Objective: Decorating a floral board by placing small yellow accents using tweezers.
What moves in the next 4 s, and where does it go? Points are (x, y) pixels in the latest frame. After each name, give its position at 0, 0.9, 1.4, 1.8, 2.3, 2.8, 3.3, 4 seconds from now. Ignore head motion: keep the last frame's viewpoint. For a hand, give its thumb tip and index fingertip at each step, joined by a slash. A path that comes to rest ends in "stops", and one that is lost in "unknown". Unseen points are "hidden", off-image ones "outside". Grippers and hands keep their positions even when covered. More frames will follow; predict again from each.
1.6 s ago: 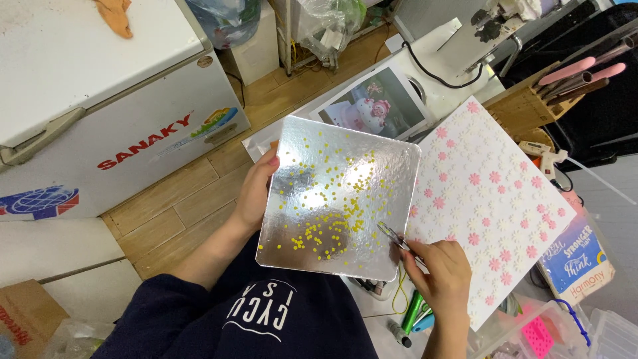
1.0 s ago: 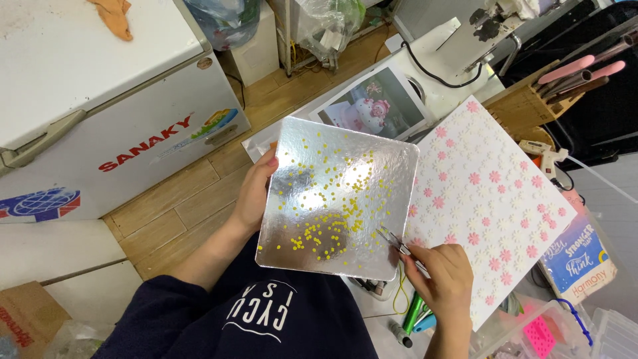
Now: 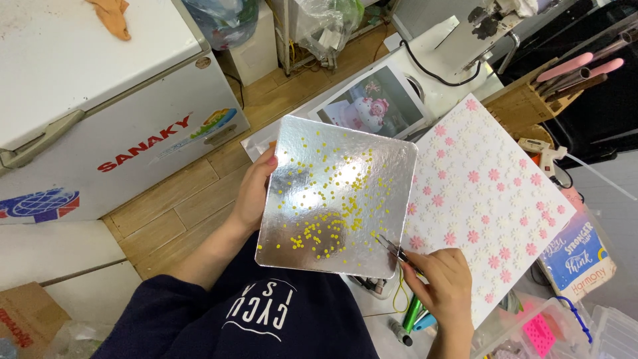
curved metal tweezers: (400, 253) (402, 260) (403, 259) (403, 258) (403, 257) (419, 260) (440, 222) (455, 224)
right hand: (404, 262)/(409, 254) (407, 267)/(412, 259) (407, 266)/(412, 260) (407, 264)/(411, 257) (407, 264)/(412, 256) (420, 261)/(425, 254) (442, 227)/(449, 227) (454, 227)/(460, 226)

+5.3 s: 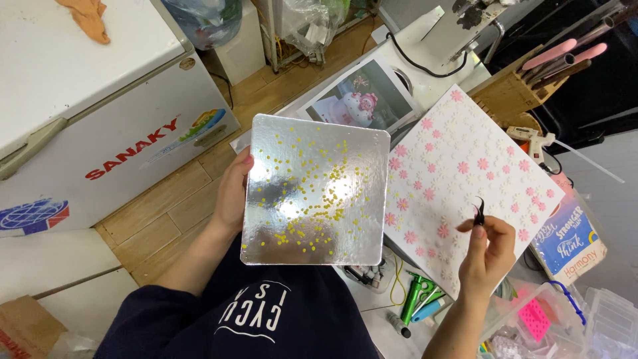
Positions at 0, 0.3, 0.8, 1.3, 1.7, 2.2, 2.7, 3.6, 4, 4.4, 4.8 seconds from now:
square silver foil board: (316, 191) (329, 194) (331, 195) (331, 195) (331, 194) (330, 194) (329, 194) (322, 193) stops
curved metal tweezers: (480, 216) (421, 245) (404, 243) (403, 243) (404, 244) (405, 245) (405, 245) (447, 228) (440, 221) stops
left hand: (248, 161)/(269, 144) (262, 161)/(284, 143) (264, 159)/(287, 143) (264, 159)/(286, 141) (264, 159)/(286, 141) (262, 159)/(283, 139) (263, 160)/(284, 140) (256, 161)/(277, 143) stops
right hand: (481, 226)/(482, 221) (417, 251)/(426, 239) (407, 249)/(416, 243) (406, 248)/(416, 243) (408, 249)/(416, 245) (410, 250)/(417, 245) (409, 249)/(417, 246) (446, 231)/(453, 228) (439, 224)/(446, 221) stops

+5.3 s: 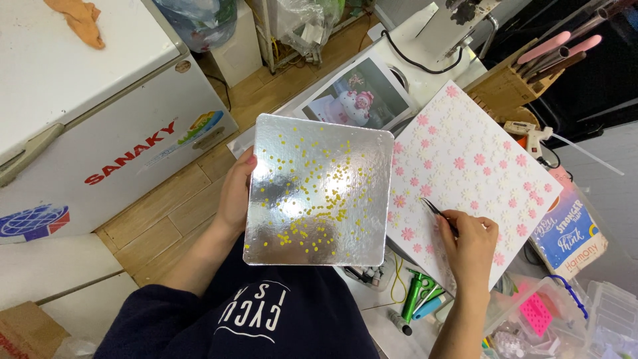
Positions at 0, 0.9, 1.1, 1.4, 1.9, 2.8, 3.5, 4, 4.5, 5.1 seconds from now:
square silver foil board: (319, 190) (327, 194) (327, 194) (326, 195) (322, 192) (321, 192) (321, 192) (328, 195) (338, 205) (336, 204)
curved metal tweezers: (441, 215) (397, 236) (396, 235) (396, 235) (447, 237) (456, 225) (430, 220) (428, 234) (411, 218) (414, 217)
left hand: (252, 160)/(273, 145) (260, 160)/(282, 143) (260, 161)/(282, 142) (261, 161)/(283, 143) (256, 162)/(276, 141) (255, 160)/(275, 142) (255, 160)/(275, 142) (262, 162)/(282, 144) (275, 167)/(296, 154) (272, 166)/(293, 153)
right hand: (439, 218)/(446, 215) (402, 242)/(408, 234) (400, 242)/(407, 233) (399, 241)/(405, 232) (445, 239)/(453, 234) (455, 230)/(462, 224) (431, 224)/(439, 220) (428, 239)/(435, 233) (415, 226)/(423, 217) (418, 223)/(426, 216)

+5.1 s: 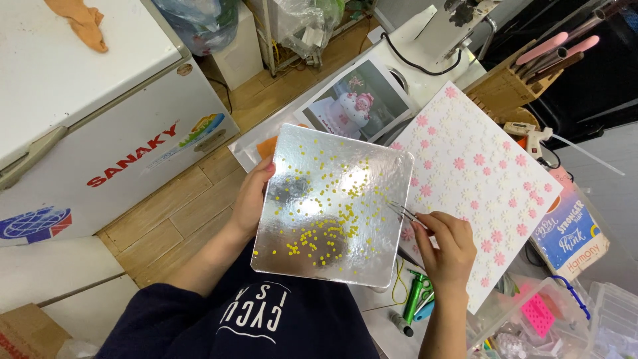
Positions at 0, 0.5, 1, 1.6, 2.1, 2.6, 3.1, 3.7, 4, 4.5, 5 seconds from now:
square silver foil board: (334, 205) (302, 187) (305, 189) (303, 189) (302, 189) (303, 189) (310, 192) (318, 197) (318, 197) (302, 192) (303, 191)
curved metal tweezers: (411, 217) (425, 188) (412, 178) (422, 187) (421, 186) (421, 185) (404, 202) (381, 212) (380, 212) (413, 179) (416, 180)
left hand: (270, 168)/(292, 154) (233, 161)/(252, 142) (238, 161)/(257, 143) (237, 162)/(256, 145) (235, 163)/(254, 146) (237, 163)/(255, 146) (242, 164)/(263, 151) (252, 168)/(271, 148) (251, 167)/(273, 149) (237, 166)/(257, 150) (237, 166)/(259, 152)
right hand: (415, 223)/(423, 216) (426, 192)/(431, 188) (414, 182)/(418, 177) (426, 193)/(430, 189) (422, 192)/(427, 187) (422, 191)/(427, 186) (412, 208)/(417, 202) (388, 218)/(393, 209) (388, 217)/(391, 209) (413, 184)/(420, 180) (419, 185)/(423, 181)

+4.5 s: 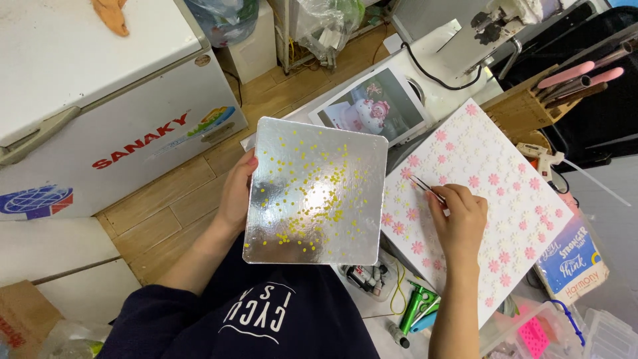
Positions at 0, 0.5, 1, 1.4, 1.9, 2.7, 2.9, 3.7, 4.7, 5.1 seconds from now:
square silver foil board: (316, 192) (316, 192) (315, 193) (316, 193) (316, 192) (314, 192) (314, 192) (327, 196) (347, 208) (325, 197)
curved metal tweezers: (428, 189) (431, 191) (426, 187) (427, 187) (425, 180) (415, 181) (411, 181) (442, 231) (413, 243) (462, 232)
left hand: (254, 161)/(274, 147) (254, 161)/(275, 149) (254, 162)/(274, 148) (254, 161)/(274, 147) (253, 161)/(273, 147) (252, 161)/(272, 146) (251, 162)/(272, 147) (263, 161)/(285, 149) (287, 166)/(308, 159) (263, 162)/(284, 148)
right hand: (428, 195)/(434, 191) (433, 196)/(438, 192) (428, 194)/(433, 189) (429, 193)/(434, 188) (431, 187)/(430, 183) (420, 186)/(422, 183) (417, 187)/(420, 184) (437, 234)/(444, 223) (418, 249)/(424, 240) (458, 235)/(466, 230)

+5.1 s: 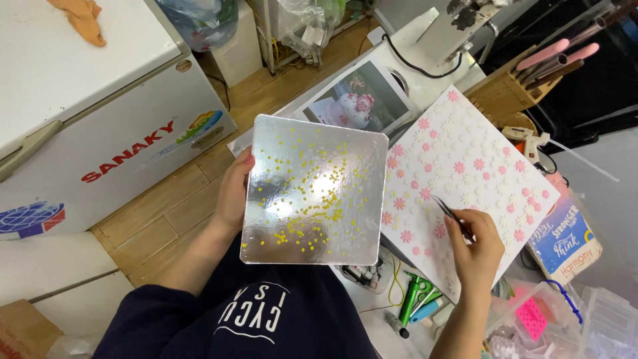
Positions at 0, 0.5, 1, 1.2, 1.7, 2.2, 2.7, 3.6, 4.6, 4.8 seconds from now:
square silver foil board: (315, 191) (328, 195) (328, 197) (323, 195) (318, 192) (316, 192) (316, 191) (326, 192) stops
curved metal tweezers: (453, 216) (397, 226) (398, 227) (423, 228) (447, 211) (459, 214) (437, 206) (411, 247) (400, 257) (402, 257)
left hand: (250, 160)/(272, 145) (264, 162)/(283, 147) (265, 162)/(285, 151) (260, 162)/(280, 146) (254, 160)/(276, 144) (253, 160)/(275, 146) (253, 160)/(273, 145) (260, 160)/(281, 145) (262, 160)/(283, 144) (262, 160)/(283, 140)
right hand: (448, 220)/(456, 214) (402, 233)/(405, 221) (403, 232)/(407, 222) (422, 232)/(428, 220) (446, 216)/(452, 208) (454, 214)/(462, 209) (443, 207)/(442, 208) (408, 249)/(414, 235) (397, 259)/(402, 249) (399, 260)/(405, 249)

